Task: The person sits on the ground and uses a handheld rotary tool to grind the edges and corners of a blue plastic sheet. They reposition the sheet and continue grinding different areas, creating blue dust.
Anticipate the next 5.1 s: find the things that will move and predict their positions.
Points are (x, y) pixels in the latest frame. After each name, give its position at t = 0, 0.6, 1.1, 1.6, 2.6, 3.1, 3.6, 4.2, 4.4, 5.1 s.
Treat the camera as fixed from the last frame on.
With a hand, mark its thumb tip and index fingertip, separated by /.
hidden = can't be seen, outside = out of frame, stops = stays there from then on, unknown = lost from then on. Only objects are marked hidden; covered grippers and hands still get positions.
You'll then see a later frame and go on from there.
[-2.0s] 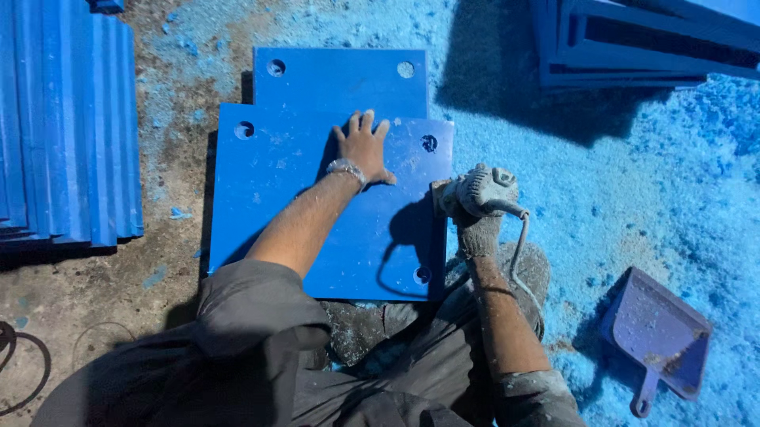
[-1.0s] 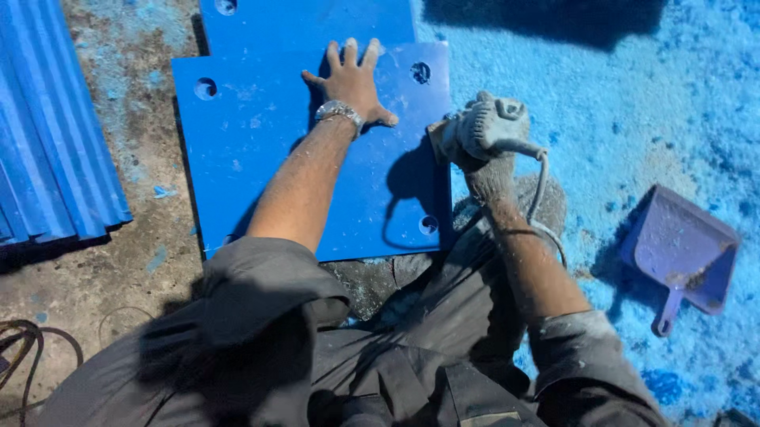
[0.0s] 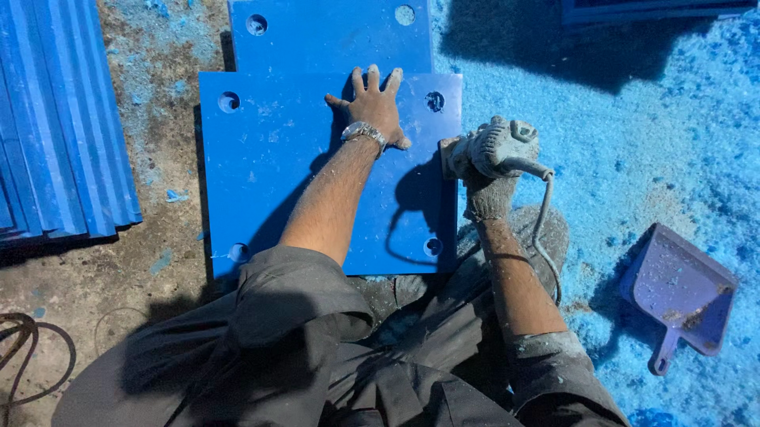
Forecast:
gray corded rotary tool: (493, 148) (494, 146) (495, 141) (494, 137) (494, 130) (495, 125) (495, 120) (497, 113) (499, 110) (500, 101)
right hand: (463, 157)/(479, 141) (465, 157)/(477, 148) (464, 148)/(473, 147) (463, 141)/(470, 141) (464, 137)/(475, 127) (463, 132)/(476, 120) (463, 128)/(472, 122) (465, 122)/(476, 111) (464, 118)/(475, 112) (466, 108)/(477, 101)

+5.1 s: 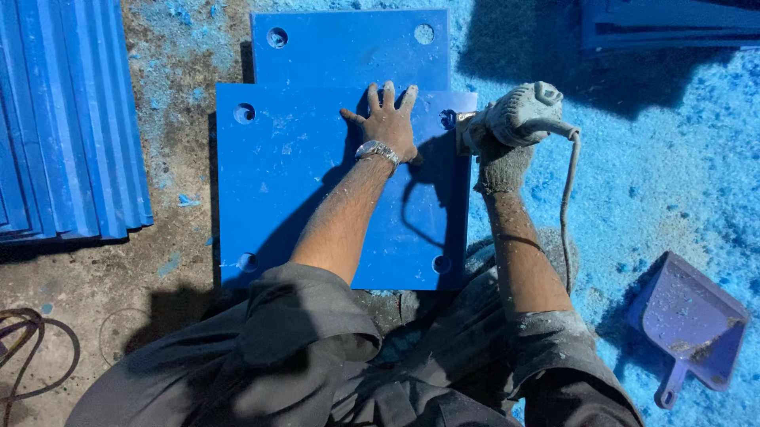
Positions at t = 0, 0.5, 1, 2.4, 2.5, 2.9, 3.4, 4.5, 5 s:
blue plastic sheet with corner holes: (344, 191) (346, 192) (345, 193) (345, 195) (344, 195) (345, 197) (345, 199) (347, 201) (335, 205)
gray corded rotary tool: (514, 117) (516, 112) (517, 106) (520, 92) (520, 90) (522, 86) (522, 82) (532, 74) (589, 187)
left hand: (420, 162)/(414, 89) (417, 161)/(414, 90) (418, 162)/(414, 91) (423, 169)/(415, 94) (423, 171)/(415, 95) (422, 172)/(416, 96) (423, 175)/(416, 98) (427, 175)/(415, 101) (469, 189)/(443, 140)
right hand: (480, 122)/(491, 117) (480, 117)/(495, 108) (478, 112)/(498, 99) (486, 100)/(498, 94) (486, 99)/(497, 95) (487, 92)/(499, 91) (486, 88)/(506, 83) (506, 75)/(524, 69) (573, 189)/(596, 165)

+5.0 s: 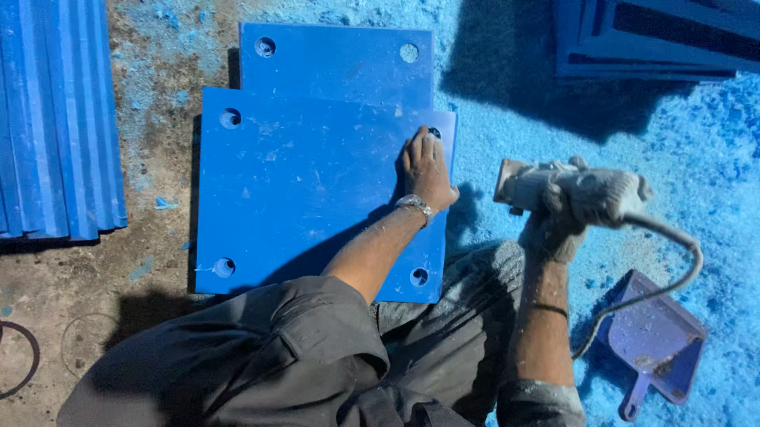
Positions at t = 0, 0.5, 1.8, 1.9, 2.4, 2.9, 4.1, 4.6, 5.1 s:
blue plastic sheet with corner holes: (324, 199) (355, 167) (370, 113) (370, 113) (369, 114) (365, 115) stops
gray corded rotary tool: (574, 193) (604, 224) (478, 229) (479, 229) (473, 229) (477, 230) stops
left hand: (458, 189)/(435, 139) (455, 250)/(473, 203) (411, 235)/(433, 202) (408, 241)/(434, 200) (407, 218)/(439, 211) (404, 217)/(444, 213) (405, 220)/(443, 205) (405, 220)/(424, 214) (412, 220)/(421, 219)
right hand: (559, 194)/(582, 172) (588, 216)/(615, 191) (462, 245)/(473, 231) (463, 241)/(475, 229) (453, 240)/(462, 228) (457, 243)/(465, 231) (459, 240)/(469, 229) stops

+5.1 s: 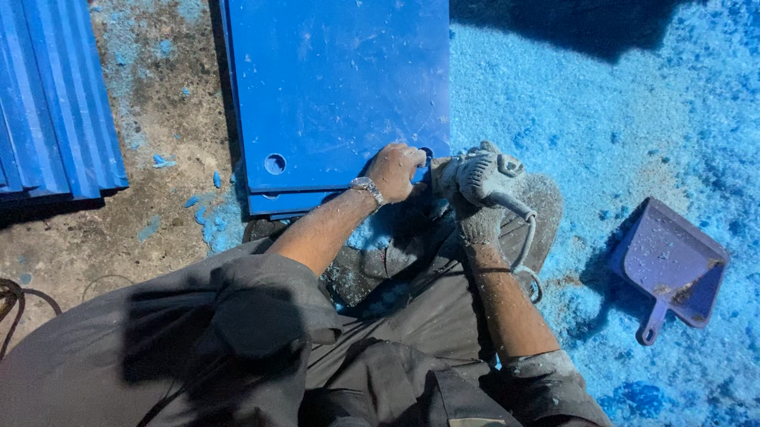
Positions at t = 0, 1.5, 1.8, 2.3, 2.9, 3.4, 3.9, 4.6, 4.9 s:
gray corded rotary tool: (479, 176) (478, 165) (479, 165) (480, 158) (478, 153) (479, 147) (478, 142) (468, 136) (469, 130)
left hand: (404, 175)/(414, 173) (404, 183)/(418, 174) (406, 187)/(420, 171) (418, 190)/(420, 165) (428, 193)/(418, 167) (418, 209)/(412, 162) (415, 201)/(403, 168) stops
right hand: (455, 188)/(466, 176) (454, 177)/(464, 166) (454, 174)/(464, 164) (454, 168)/(464, 158) (453, 163)/(463, 153) (454, 153)/(464, 143) (449, 150)/(458, 143) (445, 149)/(454, 139) (439, 146)/(450, 138)

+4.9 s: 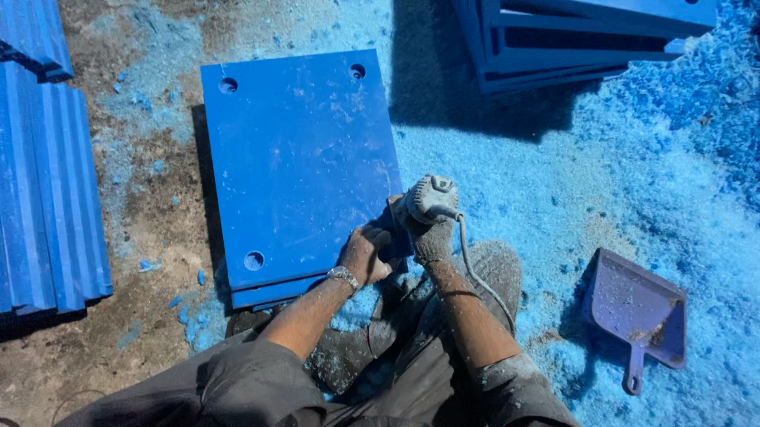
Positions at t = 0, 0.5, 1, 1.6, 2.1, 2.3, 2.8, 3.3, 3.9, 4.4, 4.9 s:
gray corded rotary tool: (426, 202) (428, 197) (427, 190) (427, 185) (428, 180) (428, 177) (427, 172) (427, 165) (426, 157) (427, 150) (428, 145)
left hand: (392, 266)/(386, 240) (386, 267)/(388, 245) (394, 271)/(386, 244) (394, 271)/(385, 245) (394, 269)/(379, 257) (394, 269)/(380, 257) (395, 271)/(381, 258) (398, 274)/(384, 257) (399, 274)/(390, 250) stops
right hand: (403, 218)/(412, 210) (407, 212)/(414, 205) (406, 205)/(415, 197) (408, 198)/(414, 193) (403, 191)/(411, 183) (406, 186)/(414, 179) (404, 181)/(415, 174) (403, 175)/(415, 169) (401, 168)/(413, 158) (403, 159)/(411, 154) (404, 156)/(413, 151)

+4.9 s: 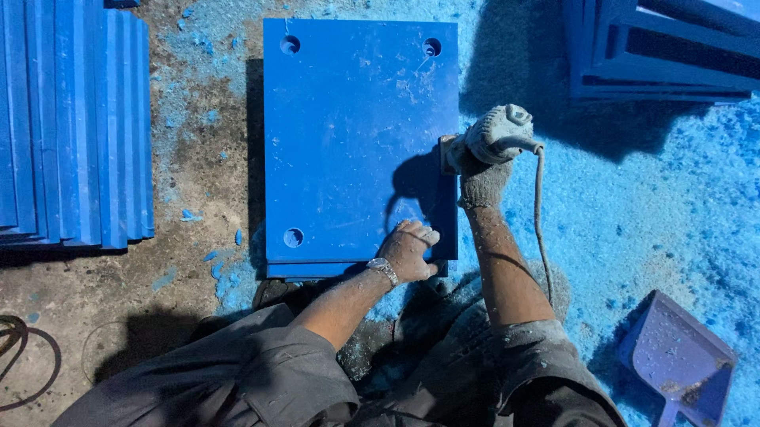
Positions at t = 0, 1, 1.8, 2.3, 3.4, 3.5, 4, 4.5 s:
blue plastic sheet with corner holes: (361, 141) (361, 141) (360, 141) (357, 177) (352, 212) (352, 211) (354, 199) (355, 199)
gray corded rotary tool: (490, 139) (494, 124) (491, 162) (479, 200) (473, 205) (472, 204) (477, 199) (479, 199)
left hand: (433, 271)/(434, 244) (432, 271)/(437, 240) (433, 269)/(438, 241) (433, 304)/(425, 286) (411, 185)/(415, 117) (409, 185)/(416, 115) (410, 178)/(427, 112) (410, 178)/(429, 119)
right hand: (463, 147)/(472, 144) (464, 130)/(477, 124) (463, 169)/(472, 162) (457, 208)/(466, 204) (454, 216)/(463, 203) (453, 215)/(462, 205) (452, 205)/(464, 196) (451, 204)/(469, 190)

